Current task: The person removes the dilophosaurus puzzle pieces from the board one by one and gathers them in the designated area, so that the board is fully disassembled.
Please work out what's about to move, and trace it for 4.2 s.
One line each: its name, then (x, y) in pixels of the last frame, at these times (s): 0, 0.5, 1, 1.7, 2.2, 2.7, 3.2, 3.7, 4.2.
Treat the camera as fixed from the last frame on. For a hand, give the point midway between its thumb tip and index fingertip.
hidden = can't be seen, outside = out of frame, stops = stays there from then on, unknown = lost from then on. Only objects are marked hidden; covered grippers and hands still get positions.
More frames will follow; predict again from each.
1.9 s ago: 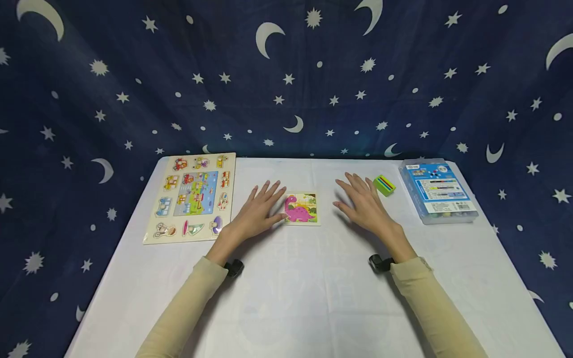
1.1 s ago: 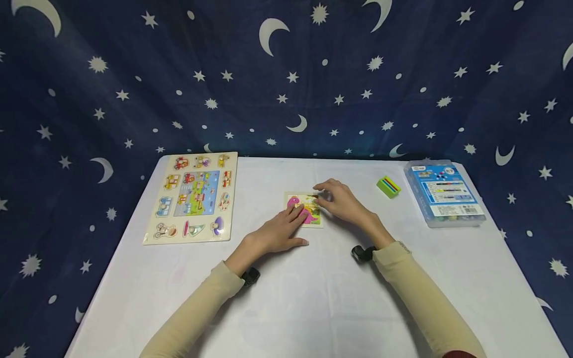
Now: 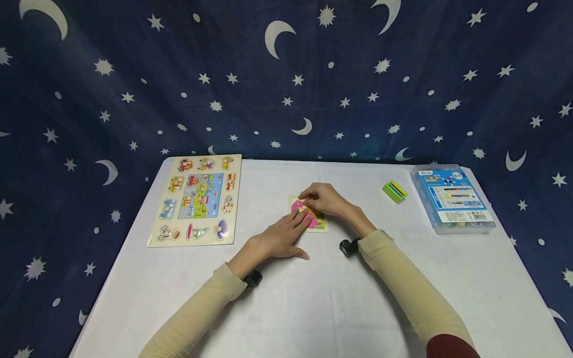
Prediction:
pink dinosaur head puzzle piece: (297, 204) (297, 204) (299, 203) (300, 200) (310, 197) (324, 198) (335, 202) stops
right hand: (304, 201) (305, 200) (303, 199) (304, 195) (315, 192) (329, 192) (341, 197) (340, 198) (327, 197)

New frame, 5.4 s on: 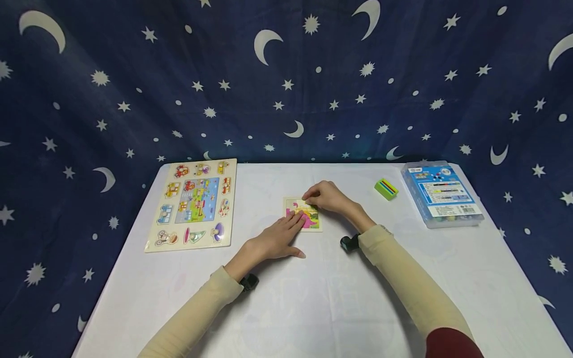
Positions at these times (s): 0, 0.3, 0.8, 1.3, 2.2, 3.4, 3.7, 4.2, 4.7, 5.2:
pale yellow edge puzzle piece: (302, 204) (302, 202) (302, 201) (309, 199) (339, 199) (342, 202) stops
right hand: (307, 201) (306, 200) (306, 199) (313, 195) (342, 195) (345, 195) (335, 196) (321, 199) (318, 201) (317, 201)

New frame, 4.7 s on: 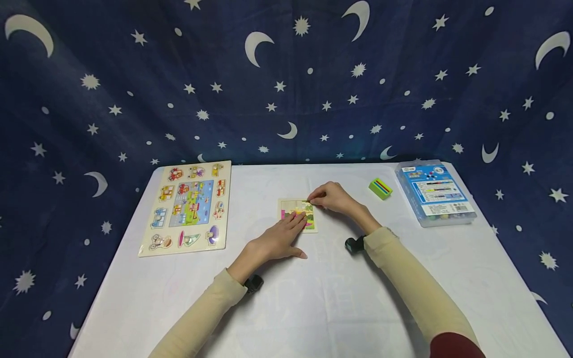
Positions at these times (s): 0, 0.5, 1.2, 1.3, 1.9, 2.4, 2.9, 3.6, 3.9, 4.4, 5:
dark green foliage corner puzzle piece: (307, 205) (306, 204) (308, 202) (311, 202) (333, 200) (350, 200) stops
right hand: (313, 202) (311, 201) (312, 198) (314, 197) (337, 195) (354, 196) (356, 196) (348, 196) (333, 198) (312, 202) (293, 208)

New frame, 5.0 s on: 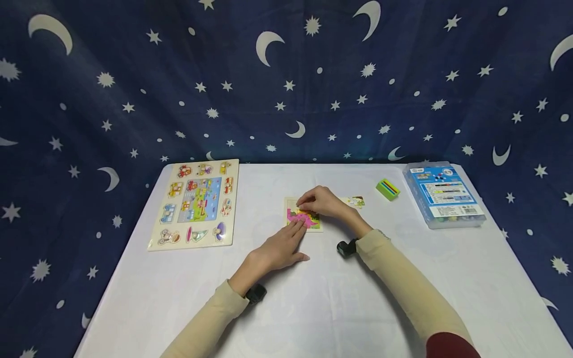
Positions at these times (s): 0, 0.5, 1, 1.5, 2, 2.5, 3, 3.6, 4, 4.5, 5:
pink and green edge puzzle piece: (293, 214) (293, 213) (294, 213) (313, 206) (334, 210) stops
right hand: (300, 207) (299, 210) (298, 210) (319, 203) (339, 209) (337, 210) (323, 208) (308, 210) (308, 211) (307, 208) (316, 203)

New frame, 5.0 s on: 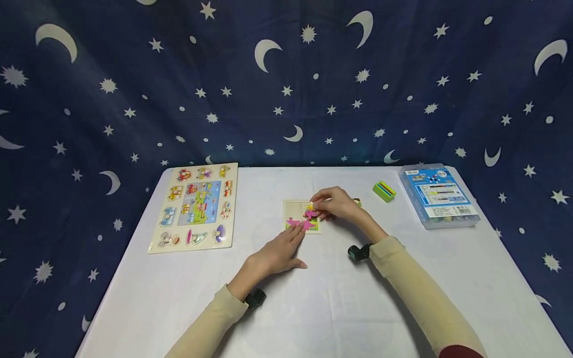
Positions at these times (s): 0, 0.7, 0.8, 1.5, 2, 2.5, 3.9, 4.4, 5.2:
pink and yellow puzzle piece: (312, 212) (340, 212) (343, 212) (345, 215) stops
yellow and green edge puzzle piece: (312, 217) (312, 217) (312, 217) (312, 217) (312, 217) (312, 217) (311, 216) (312, 216) (331, 211)
right hand: (314, 205) (345, 206) (348, 207) (350, 210) (342, 207) (319, 213) (316, 215) (317, 220) (336, 208)

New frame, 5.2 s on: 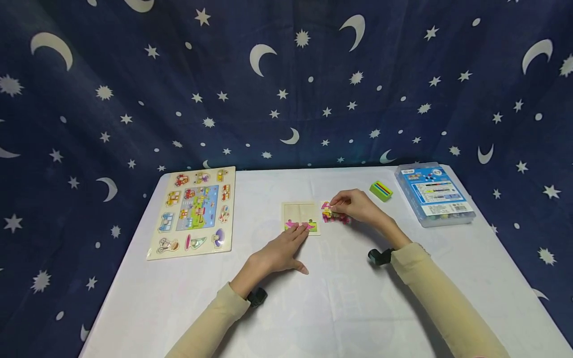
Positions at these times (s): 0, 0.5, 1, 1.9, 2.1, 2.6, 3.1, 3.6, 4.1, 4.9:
yellow and green edge puzzle piece: (329, 212) (352, 214) (357, 216) hidden hidden hidden hidden hidden hidden hidden
light green and pink corner puzzle piece: (312, 228) (312, 228) (312, 228) (312, 228) (312, 228) (311, 228) (313, 226) (333, 224) (331, 230) (331, 232)
right hand: (333, 208) (357, 210) (362, 213) (318, 220) (314, 223) (315, 224) (317, 220) (335, 218) (335, 224) (321, 223)

